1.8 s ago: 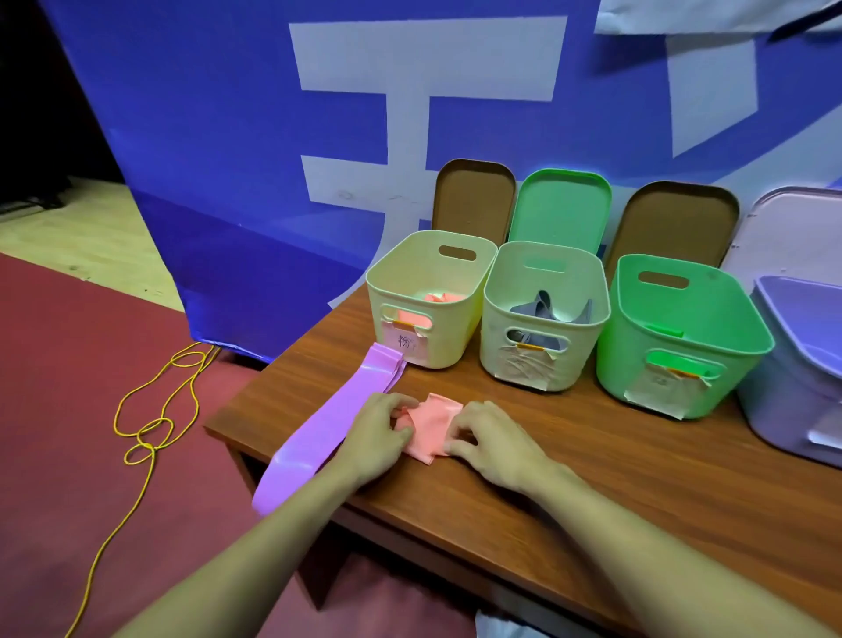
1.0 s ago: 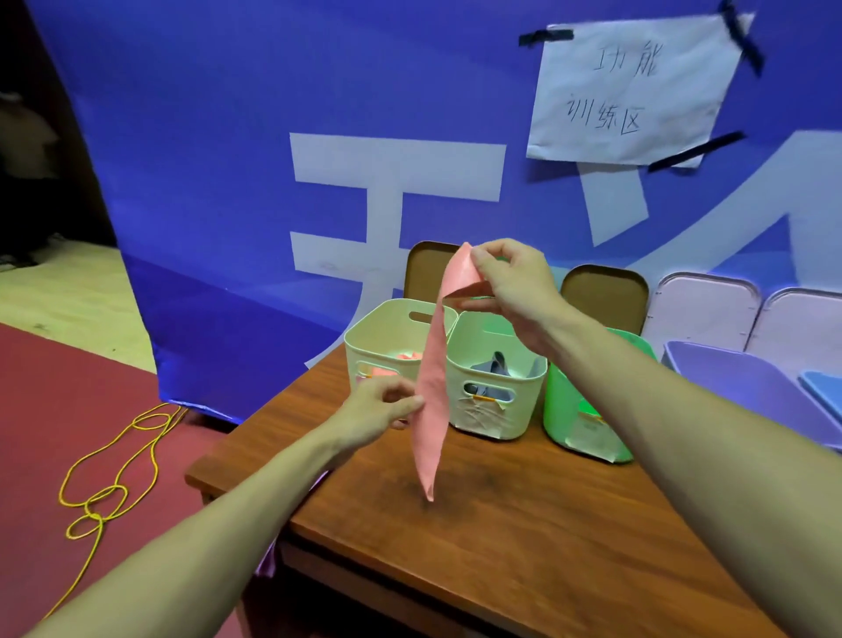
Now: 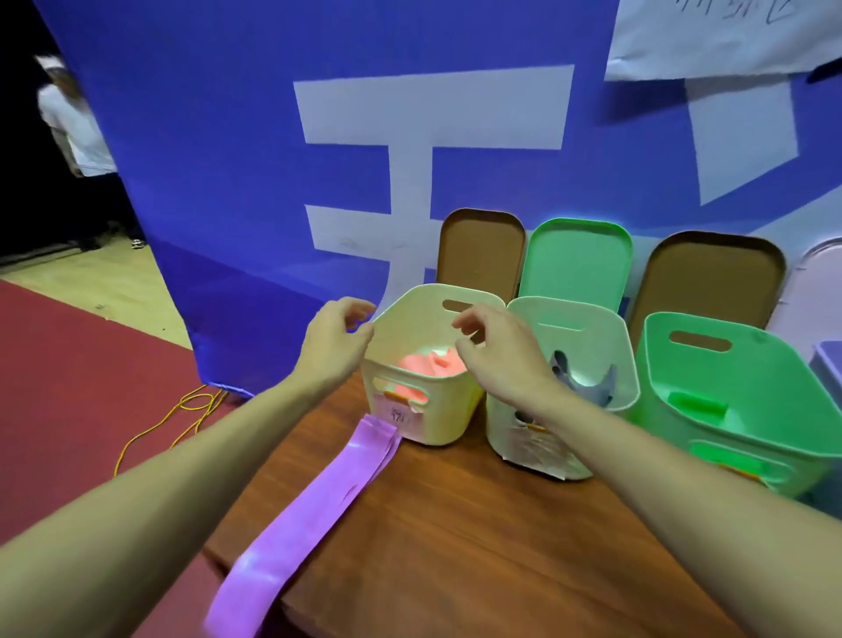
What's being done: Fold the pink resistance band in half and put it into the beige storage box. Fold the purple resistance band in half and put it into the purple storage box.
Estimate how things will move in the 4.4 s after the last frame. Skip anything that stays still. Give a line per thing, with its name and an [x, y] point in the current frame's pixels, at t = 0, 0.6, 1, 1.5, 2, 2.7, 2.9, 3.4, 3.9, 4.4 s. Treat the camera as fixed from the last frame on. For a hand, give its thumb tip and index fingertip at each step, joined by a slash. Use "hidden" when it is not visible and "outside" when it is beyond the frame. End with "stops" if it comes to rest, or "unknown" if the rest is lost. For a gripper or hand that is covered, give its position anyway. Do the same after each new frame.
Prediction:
purple resistance band: [308, 518] [317, 522] [319, 521] [331, 515] [412, 548] [641, 601] [690, 616] outside outside outside
purple resistance band: hidden hidden hidden hidden [358, 515] [526, 549] [544, 551] outside outside [838, 313]
left hand: [368, 322]/[372, 306] [363, 408]/[371, 407] [369, 420]/[369, 419] [371, 421]/[373, 419] [429, 420]/[429, 422] [598, 389]/[598, 378] [674, 416]/[666, 397] outside outside [813, 117]/[796, 126]
right hand: [464, 338]/[451, 322] [389, 442]/[387, 430] [390, 445]/[389, 443] [434, 454]/[429, 456] [541, 453]/[538, 451] [742, 472]/[736, 453] outside/[835, 472] outside outside outside

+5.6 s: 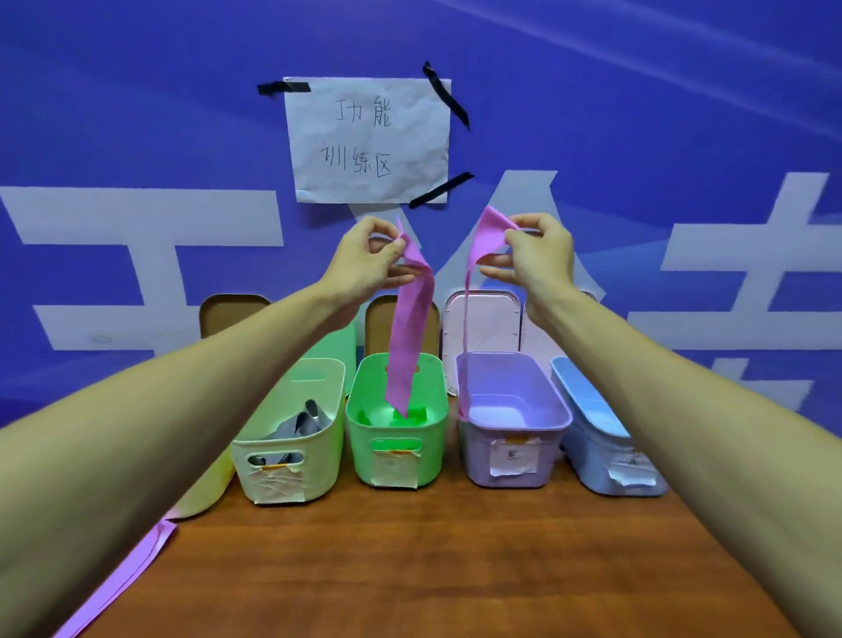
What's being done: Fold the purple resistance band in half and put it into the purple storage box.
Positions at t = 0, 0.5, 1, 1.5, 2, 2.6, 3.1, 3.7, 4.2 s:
purple resistance band: [467, 309] [522, 355] [526, 418] stops
purple resistance band: [409, 322] [514, 339] [499, 415] stops
purple resistance band: [121, 576] [121, 576] [121, 576] [121, 576] [121, 576] [47, 597] outside [233, 609] [441, 426]
purple resistance band: hidden hidden hidden hidden hidden hidden [133, 583] [305, 504] [477, 400]
left hand: [403, 240]/[400, 240] [498, 282]/[496, 280] [468, 379]/[472, 372] [259, 457]/[270, 444] [65, 566]/[81, 559] [128, 526]/[121, 531] [148, 511]/[141, 513] [263, 417]/[253, 421] [353, 339]/[348, 336]
right hand: [513, 242]/[509, 225] [548, 310]/[541, 298] [531, 385]/[523, 382] [327, 443]/[325, 443] [174, 526]/[174, 528] [180, 518]/[180, 524] [182, 530]/[184, 529] [342, 422]/[325, 417] [589, 334]/[574, 314]

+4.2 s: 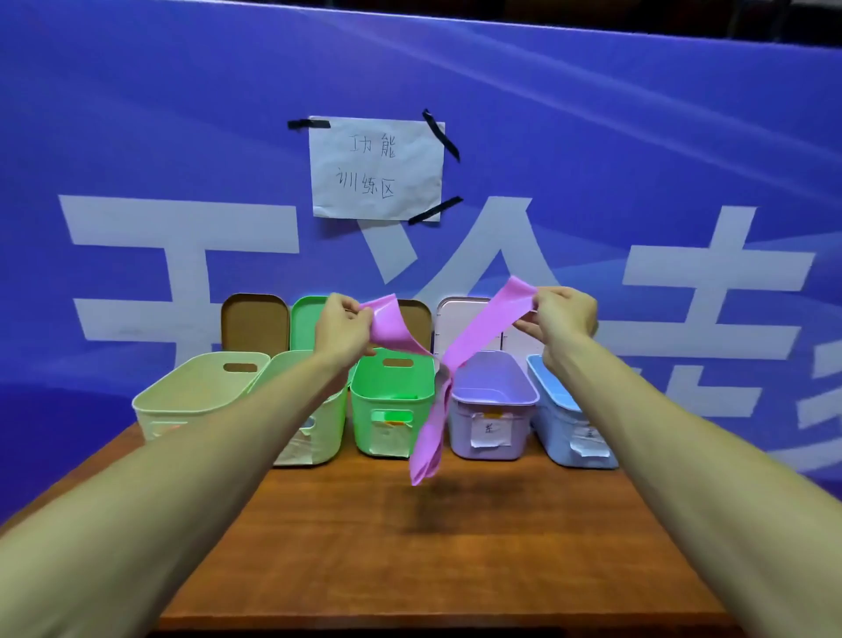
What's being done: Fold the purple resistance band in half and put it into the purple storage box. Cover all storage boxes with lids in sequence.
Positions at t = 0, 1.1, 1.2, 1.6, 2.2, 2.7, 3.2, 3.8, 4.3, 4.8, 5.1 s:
purple resistance band: [429, 366] [496, 297] [490, 316] [473, 387] hidden hidden hidden hidden hidden hidden hidden
purple resistance band: [457, 358] [512, 300] [505, 316] [499, 391] hidden hidden hidden hidden hidden hidden hidden
brown lid: [255, 325] [255, 325] [255, 325] [255, 325] [255, 325] [255, 325] [255, 325] [255, 325] [253, 326] [237, 314] [215, 325]
left hand: [364, 311]/[361, 310] [468, 253]/[472, 236] [468, 272]/[470, 256] [464, 358]/[472, 351] [387, 371]/[394, 370] [288, 374]/[297, 377] [301, 317]/[306, 317] [251, 280]/[249, 280] [227, 297]/[216, 291] [197, 290]/[204, 302] [171, 317]/[164, 327]
right hand: [540, 310]/[529, 296] [534, 243]/[535, 240] [524, 257]/[527, 255] [508, 356]/[500, 352] [444, 382]/[439, 376] [369, 384]/[365, 370] [346, 322]/[343, 317] [304, 284]/[301, 281] [268, 299]/[274, 297] [262, 295]/[262, 305] [250, 317]/[246, 314]

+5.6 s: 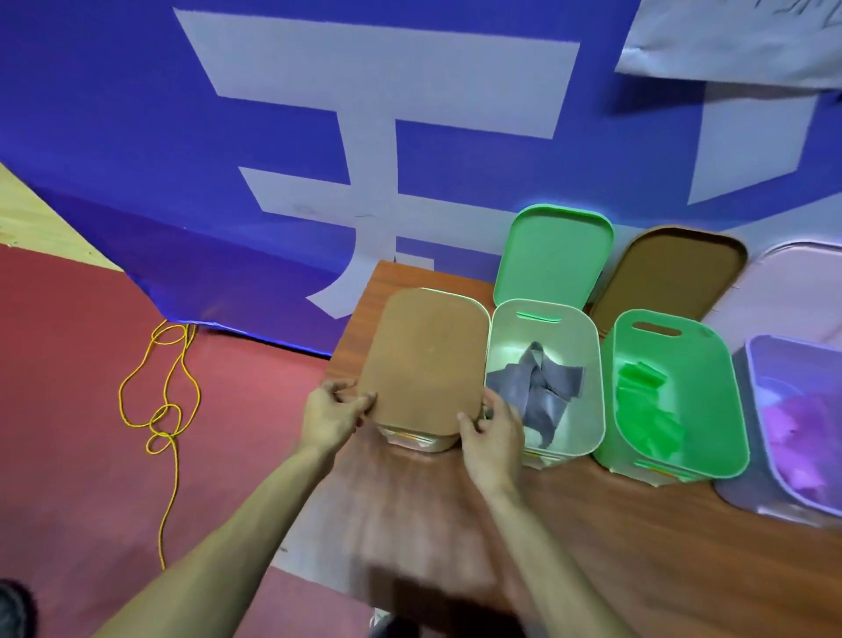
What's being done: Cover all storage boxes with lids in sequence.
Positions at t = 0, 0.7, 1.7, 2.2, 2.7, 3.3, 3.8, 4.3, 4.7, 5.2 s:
brown lid: [425, 362] [421, 352] [404, 344] stops
green lid: [553, 259] [553, 259] [553, 259] [553, 259] [552, 259] [557, 286] [553, 378] [541, 374] [542, 374] [549, 373]
left hand: [372, 395]/[359, 387] [372, 378]/[369, 369] [359, 371]/[345, 364] [438, 326]/[436, 297] [544, 233]/[525, 202] [515, 291]/[516, 288] [505, 423]/[504, 387] [501, 416]/[492, 398] [496, 414]/[488, 391] [498, 414]/[491, 376]
right hand: [460, 413]/[475, 385] [444, 409]/[459, 382] [425, 396]/[440, 395] [519, 311]/[520, 304] [588, 237]/[597, 217] [599, 297]/[604, 304] [595, 438]/[615, 413] [581, 434]/[599, 405] [585, 438]/[605, 412] [611, 431]/[604, 409]

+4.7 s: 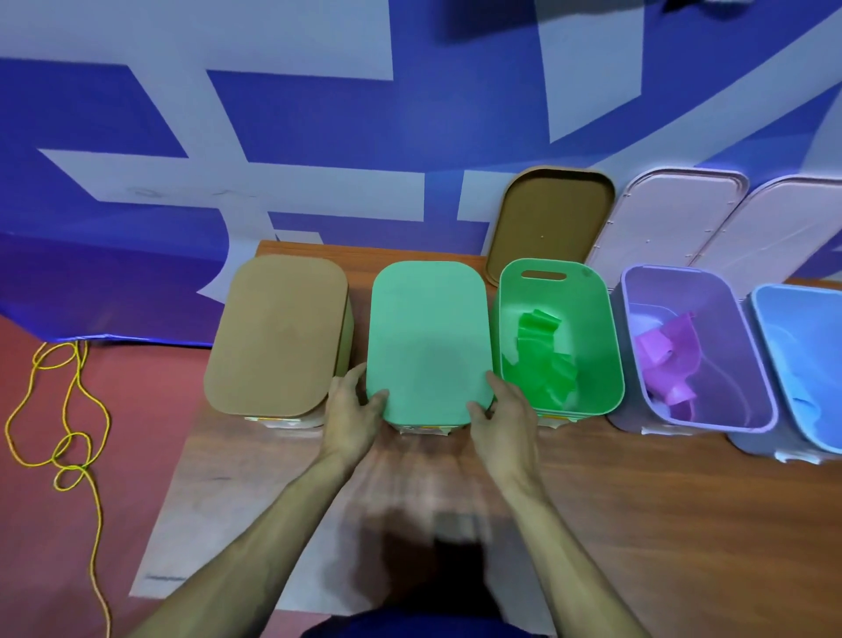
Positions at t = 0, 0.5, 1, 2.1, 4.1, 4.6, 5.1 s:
brown lid: [549, 220] [549, 220] [549, 220] [552, 258] [557, 338] [566, 338] [566, 338]
pale pink lid: [667, 221] [667, 221] [667, 221] [667, 221] [667, 221] [667, 221] [695, 238]
left hand: [385, 393]/[379, 368] [383, 394]/[373, 356] [503, 278]/[506, 244] [509, 241]/[521, 241] unknown
right hand: [472, 402]/[492, 370] [493, 391]/[489, 369] [576, 261]/[566, 240] [612, 239]/[606, 271] [627, 376]/[621, 383] [744, 227]/[735, 196] [778, 205]/[763, 239]

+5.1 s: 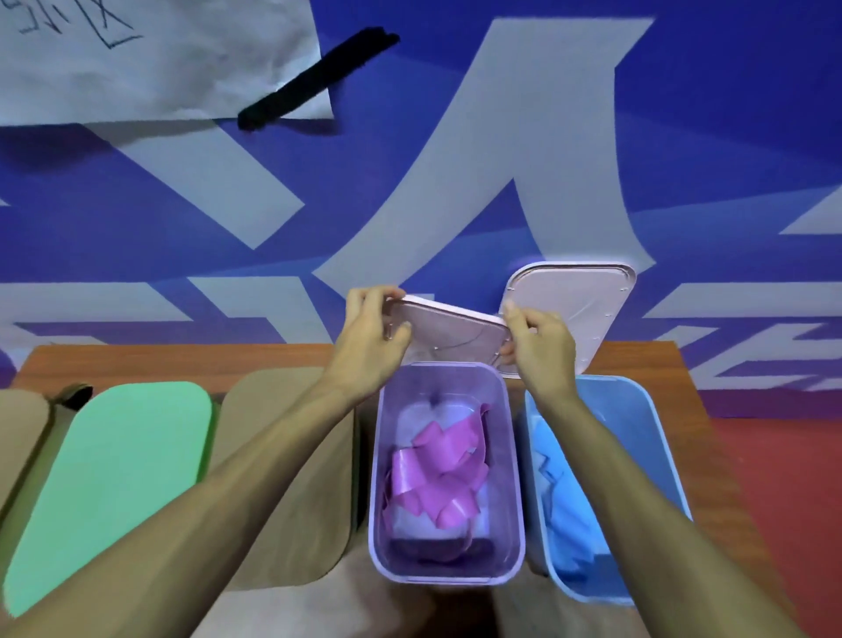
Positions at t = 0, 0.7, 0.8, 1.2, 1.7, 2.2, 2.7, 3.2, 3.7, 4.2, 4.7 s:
pale pink lid: [450, 333] [453, 461] [449, 466] [448, 467] [447, 467] [449, 478] stops
pale pink lid: [572, 305] [572, 305] [572, 305] [572, 305] [572, 305] [572, 305] [554, 321] [567, 347] [579, 417] [592, 477] [594, 472]
left hand: [401, 325]/[403, 294] [375, 534]/[374, 473] [377, 557]/[384, 486] [384, 559]/[380, 490] [382, 547]/[378, 488] [423, 458]/[420, 446] [549, 290]/[526, 250] [560, 308]/[560, 328] [569, 489]/[543, 434] [570, 591]/[563, 540] [571, 588]/[558, 535]
right hand: [505, 303]/[499, 340] [510, 552]/[527, 502] [508, 568]/[523, 514] [508, 584]/[518, 534] [493, 566]/[522, 512] [563, 454]/[559, 425] [622, 292]/[624, 251] [629, 300]/[631, 318] [654, 504]/[682, 477] [691, 582]/[708, 557] [707, 572]/[720, 554]

